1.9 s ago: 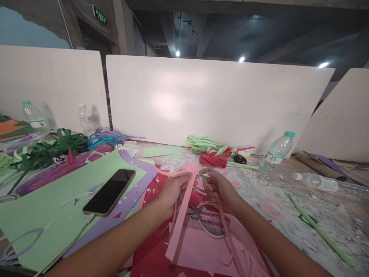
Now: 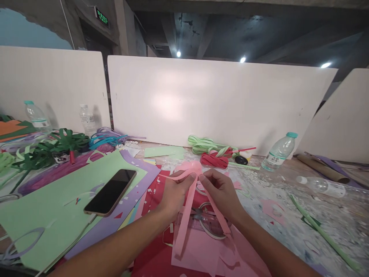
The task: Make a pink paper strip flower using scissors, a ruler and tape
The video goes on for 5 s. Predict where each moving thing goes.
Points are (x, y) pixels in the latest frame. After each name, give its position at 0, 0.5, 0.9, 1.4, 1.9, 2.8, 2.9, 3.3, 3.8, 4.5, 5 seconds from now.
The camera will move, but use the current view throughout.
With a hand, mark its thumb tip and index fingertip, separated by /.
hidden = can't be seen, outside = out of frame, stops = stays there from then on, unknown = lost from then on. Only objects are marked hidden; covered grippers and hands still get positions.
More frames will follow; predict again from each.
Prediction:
pink paper strip flower: (195, 174) (194, 174) (194, 174) (194, 174) (194, 173) (199, 173) (199, 173) (204, 158) (195, 160) (192, 167) (173, 158)
left hand: (198, 174)/(191, 186) (197, 174)/(197, 180) (197, 175)/(194, 182) (196, 175)/(194, 180) (198, 175)/(197, 179) (199, 174)/(199, 181) (198, 172)/(198, 180) (180, 160)/(177, 163) (193, 168)/(189, 174) (192, 168)/(193, 172) (179, 157)/(180, 162)
right hand: (201, 175)/(203, 185) (200, 176)/(204, 187) (199, 176)/(202, 188) (200, 176)/(200, 187) (197, 177)/(202, 189) (202, 173)/(201, 180) (202, 172)/(203, 181) (207, 158)/(209, 165) (200, 163)/(200, 167) (193, 169)/(195, 176) (209, 185)/(205, 184)

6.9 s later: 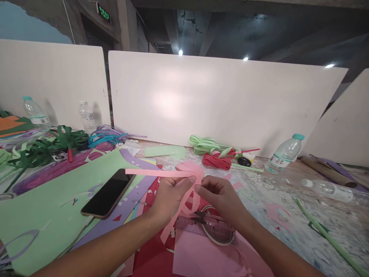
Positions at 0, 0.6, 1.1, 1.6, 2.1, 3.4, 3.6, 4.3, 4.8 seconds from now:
pink paper strip flower: (195, 175) (196, 176) (196, 176) (196, 177) (196, 176) (195, 158) (195, 147) (175, 161) (182, 168)
left hand: (194, 177)/(190, 191) (195, 178)/(191, 195) (196, 179)/(186, 195) (198, 178)/(178, 192) (197, 178)/(187, 194) (197, 161)/(190, 170) (197, 149)/(195, 155) (180, 165)/(182, 169) (189, 171)/(188, 179)
right hand: (195, 186)/(204, 196) (194, 186)/(204, 196) (194, 187)/(204, 198) (199, 181)/(202, 190) (199, 180)/(201, 190) (199, 163)/(202, 169) (198, 151)/(204, 156) (205, 190)/(201, 189) (207, 168)/(210, 171)

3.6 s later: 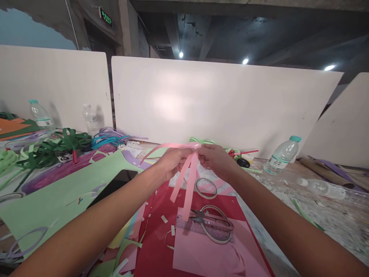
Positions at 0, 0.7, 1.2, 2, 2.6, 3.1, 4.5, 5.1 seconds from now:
pink paper strip flower: (194, 149) (175, 163) (182, 169) (194, 177) (195, 177) (194, 178) (197, 170) (199, 172)
left hand: (196, 151)/(194, 157) (180, 166)/(182, 170) (188, 172)/(187, 180) (196, 180)/(183, 191) (196, 181)/(180, 191) (195, 180)/(185, 192) (198, 170)/(186, 183) (196, 174)/(180, 182)
right hand: (197, 153)/(203, 157) (205, 191)/(201, 190) (206, 169)/(209, 172) (199, 178)/(202, 186) (199, 178)/(203, 187) (198, 180)/(201, 188) (201, 173)/(203, 181) (202, 173)/(202, 181)

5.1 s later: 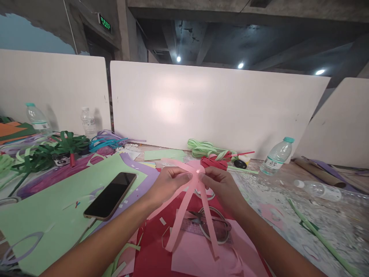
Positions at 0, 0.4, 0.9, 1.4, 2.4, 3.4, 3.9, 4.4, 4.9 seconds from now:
pink paper strip flower: (196, 173) (195, 171) (198, 170) (194, 170) (178, 165) (187, 172) (189, 172) (184, 169) (191, 171)
pink paper strip: hidden hidden hidden hidden (220, 183) (217, 183) (210, 170) (195, 201) (192, 208)
left hand: (194, 175)/(178, 183) (189, 171)/(187, 176) (192, 180)/(196, 180) (197, 183)/(201, 185) (181, 164)/(179, 166) (188, 171)/(186, 176) (191, 173)/(189, 176) (187, 169)/(189, 172) (195, 174)/(193, 188)
right hand: (199, 174)/(199, 182) (199, 174)/(199, 180) (201, 170)/(202, 178) (198, 173)/(198, 180) (225, 186)/(218, 182) (223, 187)/(221, 186) (213, 176)/(215, 173) (188, 197)/(195, 200) (186, 185)/(191, 181)

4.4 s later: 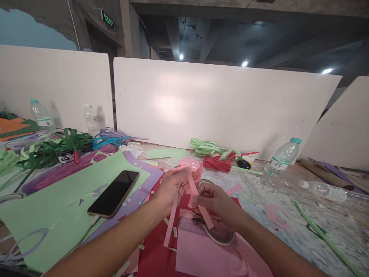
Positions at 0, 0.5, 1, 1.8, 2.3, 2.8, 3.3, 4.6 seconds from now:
pink paper strip flower: (189, 168) (196, 171) (193, 169) (193, 173) (195, 173) stops
pink paper strip: (200, 202) (197, 208) (203, 207) (193, 206) (190, 208) (189, 209) (189, 210) hidden
left hand: (193, 168)/(194, 171) (201, 174)/(199, 189) (197, 173)/(191, 190) (196, 173)/(197, 180) (199, 176)/(199, 185) unknown
right hand: (192, 197)/(200, 201) (191, 184)/(195, 180) (191, 188)/(195, 190) (199, 180)/(199, 186) (200, 178)/(201, 187) (199, 180)/(202, 190) (200, 180)/(205, 191) (220, 180)/(216, 177)

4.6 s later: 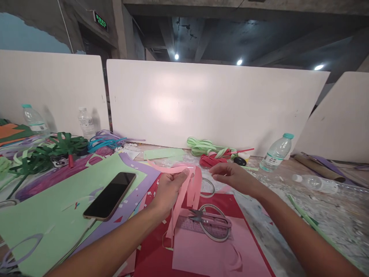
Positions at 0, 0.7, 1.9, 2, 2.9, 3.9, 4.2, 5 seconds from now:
pink paper strip: (225, 189) (225, 189) (204, 203) (202, 200) (196, 182) (208, 207) (208, 209) (207, 211)
left hand: (189, 171)/(185, 188) (191, 170)/(184, 188) (187, 170)/(191, 170) (187, 170)/(191, 169) unknown
right hand: (215, 177)/(211, 175) (232, 187)/(229, 186) (194, 208)/(196, 201) (193, 212)/(192, 201) (200, 179)/(201, 189) (201, 177)/(203, 187) (201, 177)/(205, 189) (198, 179)/(204, 189)

